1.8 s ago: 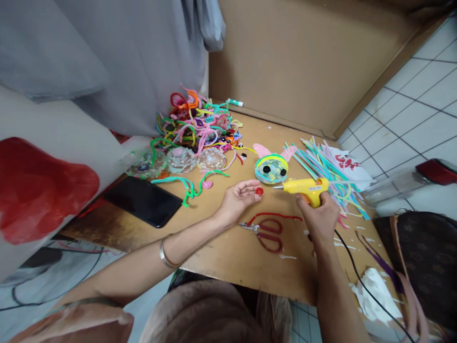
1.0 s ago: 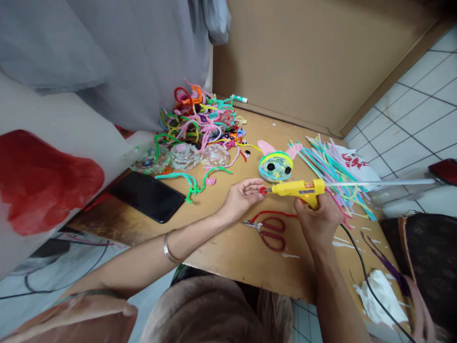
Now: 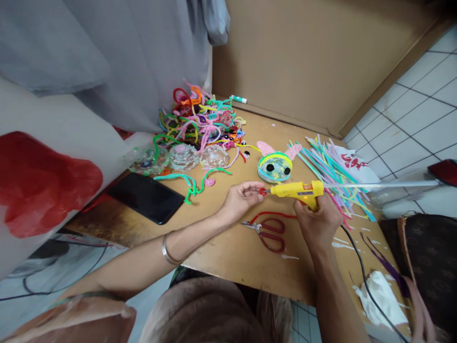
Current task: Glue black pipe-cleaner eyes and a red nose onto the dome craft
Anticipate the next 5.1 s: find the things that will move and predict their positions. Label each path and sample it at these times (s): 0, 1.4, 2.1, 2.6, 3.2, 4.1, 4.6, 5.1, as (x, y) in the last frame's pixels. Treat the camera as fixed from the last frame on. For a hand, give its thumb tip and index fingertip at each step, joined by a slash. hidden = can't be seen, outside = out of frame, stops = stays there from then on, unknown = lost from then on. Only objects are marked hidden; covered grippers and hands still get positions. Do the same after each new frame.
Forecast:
yellow hot glue gun: (301, 191) (302, 191) (310, 197) (317, 207) (330, 214) stops
red pipe-cleaner nose: (262, 191) (263, 192) (265, 196) (267, 196) (274, 195) (282, 181) (278, 175) (278, 176)
left hand: (268, 199)/(265, 189) (268, 199)/(265, 189) (269, 203)/(265, 192) (270, 204)/(265, 192) (275, 202)/(272, 193) (271, 180)/(268, 178) unknown
right hand: (302, 200)/(305, 201) (302, 200)/(305, 203) (304, 207)/(313, 213) (313, 210)/(322, 216) (288, 200)/(283, 200) (287, 182)/(285, 186) (283, 177)/(280, 180) (283, 176)/(279, 179)

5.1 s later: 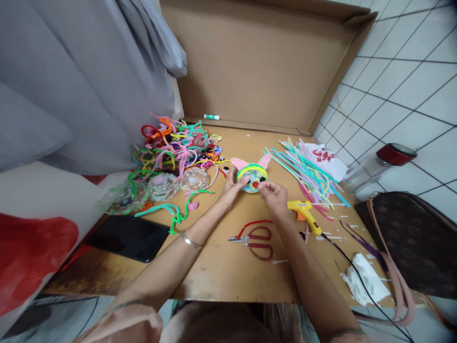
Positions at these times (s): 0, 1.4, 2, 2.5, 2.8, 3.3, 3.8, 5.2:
right hand: (260, 185)/(258, 188) (260, 185)/(258, 186) (260, 184)/(259, 185) (260, 184)/(258, 185) (259, 184)/(258, 185) (259, 184)/(259, 185) (260, 184)/(260, 186) (263, 179)/(266, 181)

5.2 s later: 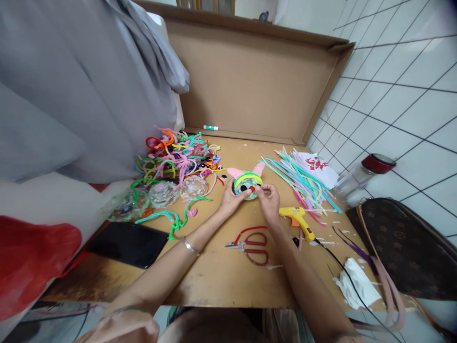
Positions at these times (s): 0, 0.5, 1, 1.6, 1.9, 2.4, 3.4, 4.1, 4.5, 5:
left hand: (250, 192)/(239, 177) (249, 191)/(238, 177) (251, 191)/(239, 177) (248, 193)/(237, 176) (235, 192)/(229, 184) (229, 190)/(229, 201) (230, 188)/(230, 198) (231, 189)/(232, 192) (235, 191)/(232, 200) (240, 194)/(238, 189)
right hand: (258, 186)/(261, 188) (255, 189)/(261, 186) (254, 189)/(265, 183) (261, 192)/(266, 186) (267, 198)/(269, 195) (269, 206)/(266, 210) (260, 209)/(258, 212) (258, 210)/(255, 213) (260, 208)/(257, 210) (261, 210)/(259, 214)

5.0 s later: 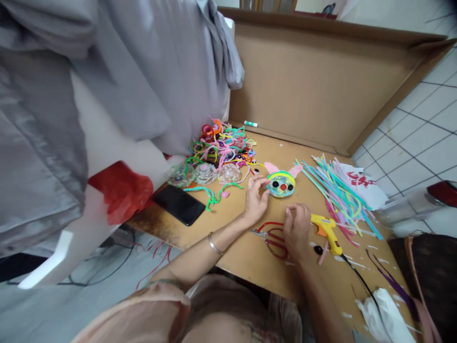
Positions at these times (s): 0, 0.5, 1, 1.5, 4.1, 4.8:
white paper with red print: (363, 184) (363, 184) (363, 184) (363, 184) (419, 115) (235, 136)
left hand: (272, 189)/(271, 184) (268, 203)/(276, 200) (267, 206)/(274, 205) (272, 211)/(282, 214) (279, 216)/(282, 208) (227, 174)/(228, 169)
right hand: (289, 210)/(286, 213) (278, 235)/(271, 228) (369, 295)/(366, 278) (288, 254)/(281, 244) (432, 161)/outside (257, 180)/(263, 175)

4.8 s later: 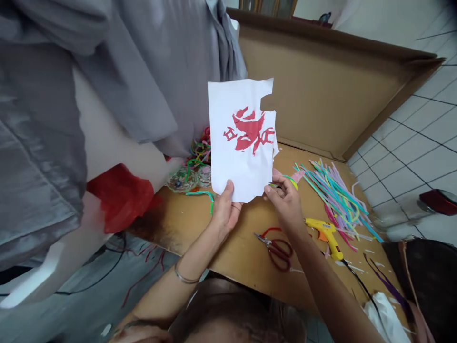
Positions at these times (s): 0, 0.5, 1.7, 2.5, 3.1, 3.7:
white paper with red print: (241, 140) (226, 157) (231, 171) (231, 172) (232, 178) (232, 179)
left hand: (233, 179)/(232, 173) (223, 182)/(224, 176) (227, 206)/(212, 188) (226, 200)/(217, 197) (231, 207)/(222, 192) (224, 222)/(230, 201)
right hand: (265, 187)/(269, 181) (251, 205)/(250, 202) (248, 202)/(245, 201) (261, 194)/(255, 205) (254, 197)/(253, 208) (256, 213)/(247, 206)

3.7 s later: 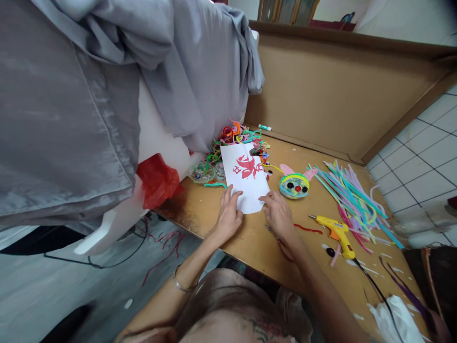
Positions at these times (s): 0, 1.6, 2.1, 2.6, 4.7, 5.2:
left hand: (236, 212)/(243, 194) (232, 206)/(232, 196) unknown
right hand: (267, 207)/(259, 200) (264, 200)/(259, 191) unknown

